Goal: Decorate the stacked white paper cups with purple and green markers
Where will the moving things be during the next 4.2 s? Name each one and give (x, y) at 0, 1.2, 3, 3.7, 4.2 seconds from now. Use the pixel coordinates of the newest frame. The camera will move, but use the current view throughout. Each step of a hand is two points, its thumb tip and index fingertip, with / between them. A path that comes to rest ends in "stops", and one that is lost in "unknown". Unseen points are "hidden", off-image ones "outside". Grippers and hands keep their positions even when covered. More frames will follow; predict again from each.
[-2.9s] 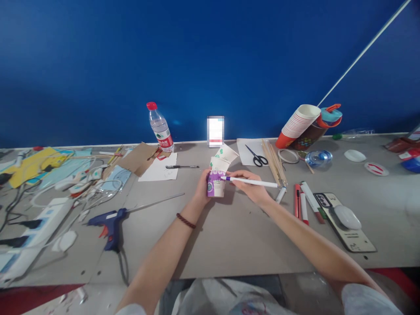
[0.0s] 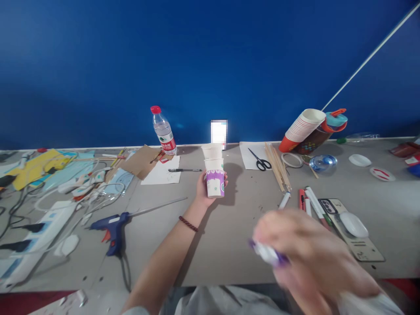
purple marker with white barrel: hidden (250, 175) (246, 183) stops

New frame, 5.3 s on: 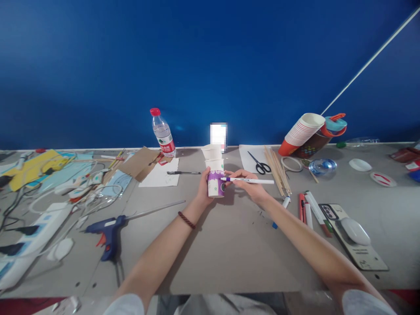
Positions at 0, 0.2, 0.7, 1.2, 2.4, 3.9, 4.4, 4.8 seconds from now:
right hand: (232, 180)/(232, 179) (230, 181)/(231, 180) (230, 186)/(231, 185) (230, 192)/(230, 192) (231, 183)/(231, 182) (232, 180)/(233, 180) (231, 181)/(231, 180) (229, 189)/(230, 189)

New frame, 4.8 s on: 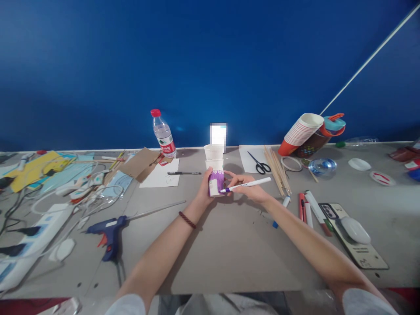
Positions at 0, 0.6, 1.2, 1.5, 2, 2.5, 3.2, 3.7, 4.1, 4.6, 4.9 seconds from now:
right hand: (230, 189)/(231, 189) (232, 181)/(232, 181) (231, 183)/(232, 182) (230, 188)/(231, 188) (232, 184)/(233, 184) (231, 179)/(232, 179) (230, 191)/(230, 191) (232, 180)/(232, 179) (231, 180)/(231, 180) (230, 190)/(231, 190) (231, 185)/(232, 185)

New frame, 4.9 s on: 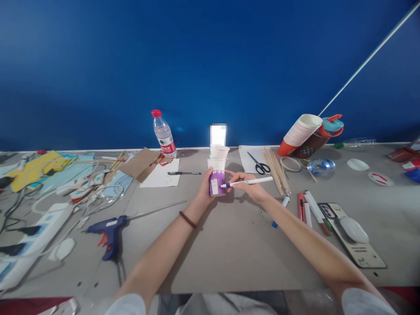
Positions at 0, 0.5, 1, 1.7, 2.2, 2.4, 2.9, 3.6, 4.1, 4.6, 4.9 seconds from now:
right hand: (231, 185)/(232, 185) (231, 182)/(232, 183) (232, 179)/(232, 178) (231, 182)/(231, 181) (229, 193)/(231, 193) (230, 186)/(231, 186) (231, 180)/(230, 179) (233, 180)/(232, 179) (231, 182)/(232, 181) (230, 192)/(231, 192) (231, 183)/(231, 183)

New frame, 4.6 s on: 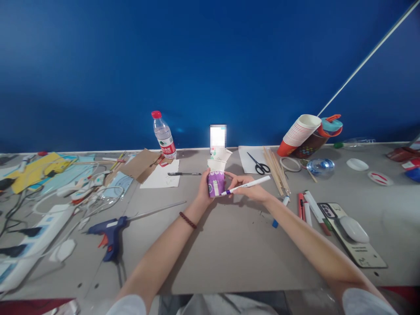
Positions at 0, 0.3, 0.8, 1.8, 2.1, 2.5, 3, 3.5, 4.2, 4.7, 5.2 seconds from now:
right hand: (230, 192)/(231, 192) (231, 184)/(231, 184) (231, 183)/(232, 183) (231, 181)/(231, 180) (231, 185)/(231, 185) (232, 190)/(233, 191) (233, 182)/(232, 182) (231, 182)/(231, 181) (230, 192)/(231, 193) (230, 182)/(230, 182) (230, 182)/(230, 181)

